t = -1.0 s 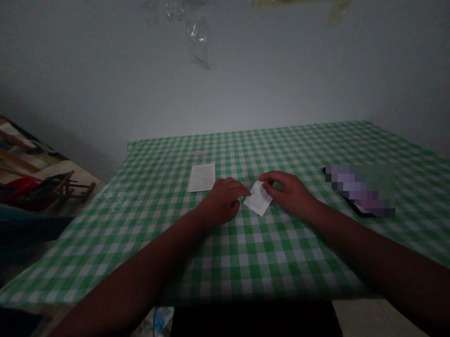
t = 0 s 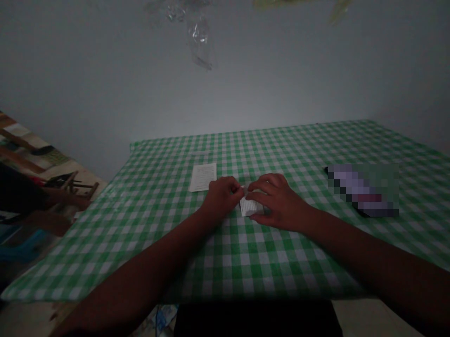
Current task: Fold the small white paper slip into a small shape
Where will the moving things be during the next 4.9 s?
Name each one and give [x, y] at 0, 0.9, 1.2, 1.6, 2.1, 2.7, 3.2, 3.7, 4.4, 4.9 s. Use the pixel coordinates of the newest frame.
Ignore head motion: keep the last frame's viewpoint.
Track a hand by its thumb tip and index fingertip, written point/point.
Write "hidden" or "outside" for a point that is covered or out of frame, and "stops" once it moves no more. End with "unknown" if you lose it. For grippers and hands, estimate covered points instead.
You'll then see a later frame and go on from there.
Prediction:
small folded white paper slip: [250, 204] [246, 195] [251, 196] [254, 195] [257, 192] [259, 188] [258, 190] [259, 199] stops
left hand: [241, 191]/[240, 192] [239, 193]/[240, 194] [247, 194]/[246, 195] [250, 192]/[250, 195] [249, 199]/[253, 192] [250, 197]/[251, 187] [253, 198]/[252, 197] [256, 195]/[254, 188] [254, 197]/[251, 191] [253, 195]/[250, 190]
right hand: [252, 216]/[246, 199] [252, 206]/[249, 203] [256, 198]/[253, 197] [258, 194]/[254, 195] [263, 189]/[259, 191] [267, 184]/[263, 185] [264, 186]/[262, 189] [260, 193]/[258, 189] [260, 190]/[258, 193] [261, 191]/[259, 194]

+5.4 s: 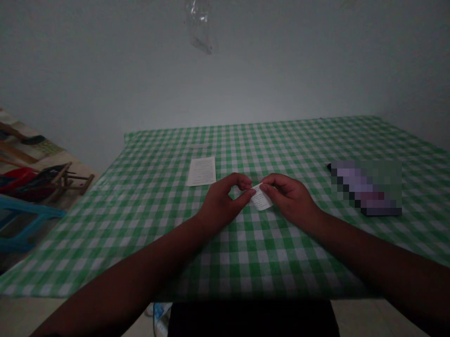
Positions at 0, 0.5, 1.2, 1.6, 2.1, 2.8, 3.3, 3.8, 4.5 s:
small folded white paper slip: [261, 198] [261, 198] [256, 196] [257, 193] [248, 190] [253, 193] stops
left hand: [253, 192]/[250, 188] [253, 192]/[250, 187] [253, 192]/[250, 185] [254, 189]/[250, 191] [245, 179]/[241, 181] [252, 192]/[248, 189] [255, 199]/[254, 200] [243, 188]/[245, 184] [244, 193]/[243, 196]
right hand: [262, 187]/[261, 191] [262, 187]/[260, 191] [264, 188]/[263, 192] [266, 184]/[265, 188] [269, 176]/[271, 181] [264, 188]/[263, 191] [261, 198]/[257, 199] [266, 192]/[262, 194] [264, 198]/[258, 198]

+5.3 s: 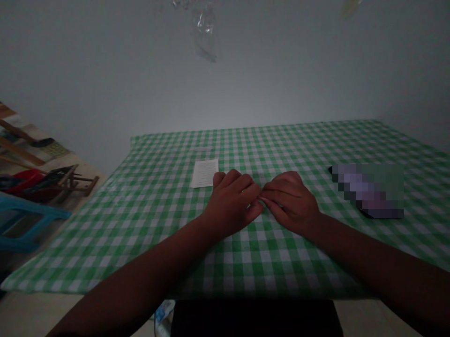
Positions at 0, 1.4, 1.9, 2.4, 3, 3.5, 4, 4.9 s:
small folded white paper slip: [259, 197] [253, 188] [259, 192] [259, 194] [258, 190] [262, 188] [259, 192] [259, 193]
left hand: [255, 197]/[254, 200] [244, 192]/[244, 186] [254, 198]/[249, 202] [256, 200]/[250, 205] [250, 195]/[246, 199] [251, 196]/[247, 201] [257, 201]/[251, 206] [257, 202]/[251, 206]
right hand: [263, 199]/[259, 200] [268, 193]/[263, 192] [266, 195]/[261, 191] [265, 198]/[262, 199] [268, 195]/[264, 189] [274, 186]/[275, 188] [263, 200]/[261, 202] [264, 200]/[264, 201]

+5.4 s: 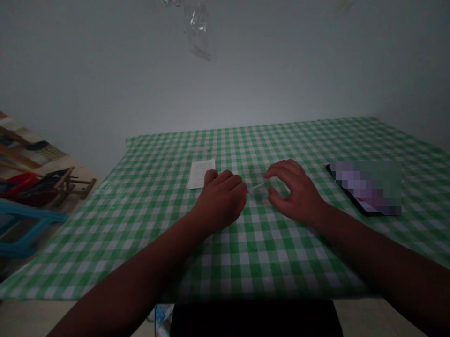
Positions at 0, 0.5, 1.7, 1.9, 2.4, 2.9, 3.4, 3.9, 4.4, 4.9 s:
small folded white paper slip: [257, 186] [255, 194] [259, 193] [254, 190] [253, 195] [255, 197] [255, 198] [250, 191] [252, 192] [253, 198]
left hand: [245, 193]/[241, 196] [250, 197]/[250, 197] [249, 195]/[247, 197] [246, 190]/[245, 192] [248, 191]/[251, 191] [256, 204]/[254, 194] [258, 209]/[256, 193] [255, 206]/[250, 188] [253, 202]/[252, 184] [242, 192]/[251, 180]
right hand: [271, 188]/[265, 181] [257, 198]/[258, 200] [271, 186]/[270, 189] [275, 182]/[270, 182] [263, 189]/[260, 175] [258, 191]/[258, 182] [257, 191]/[260, 184] [262, 195]/[257, 180] [260, 194]/[258, 181] [262, 194]/[258, 194]

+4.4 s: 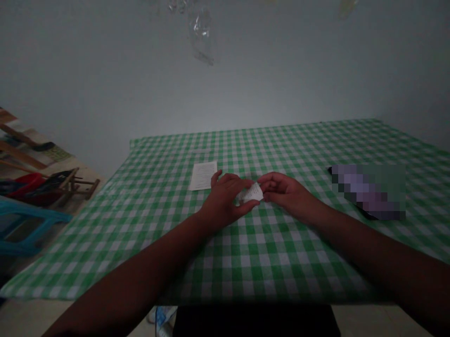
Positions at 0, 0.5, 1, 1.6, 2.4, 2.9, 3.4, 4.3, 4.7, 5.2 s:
left hand: [255, 204]/[253, 186] [243, 194]/[252, 182] [245, 203]/[251, 203] [239, 207]/[253, 209] [245, 211]/[250, 207] [243, 203]/[250, 203] [243, 207]/[253, 208] [243, 204]/[247, 202] [243, 202]/[246, 197] [242, 201]/[244, 197]
right hand: [262, 196]/[260, 184] [264, 196]/[259, 196] [266, 201]/[257, 205] [270, 199]/[254, 196] [262, 211]/[254, 194] [262, 201]/[258, 202] [260, 204]/[257, 207] [259, 202]/[253, 199] [257, 209]/[247, 194] [254, 211]/[248, 192]

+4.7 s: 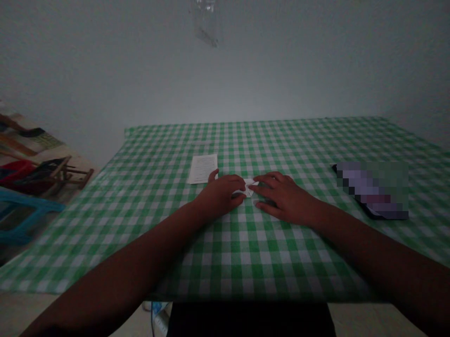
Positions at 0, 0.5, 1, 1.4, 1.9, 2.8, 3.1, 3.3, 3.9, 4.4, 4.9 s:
right hand: [259, 205]/[249, 189] [255, 207]/[249, 188] [258, 197]/[248, 187] [260, 196]/[251, 195] [265, 198]/[248, 191] [261, 201]/[246, 191] [260, 193]/[256, 194] [261, 192]/[258, 190] [257, 189]/[257, 191] [258, 207]/[250, 194] [255, 212]/[247, 190]

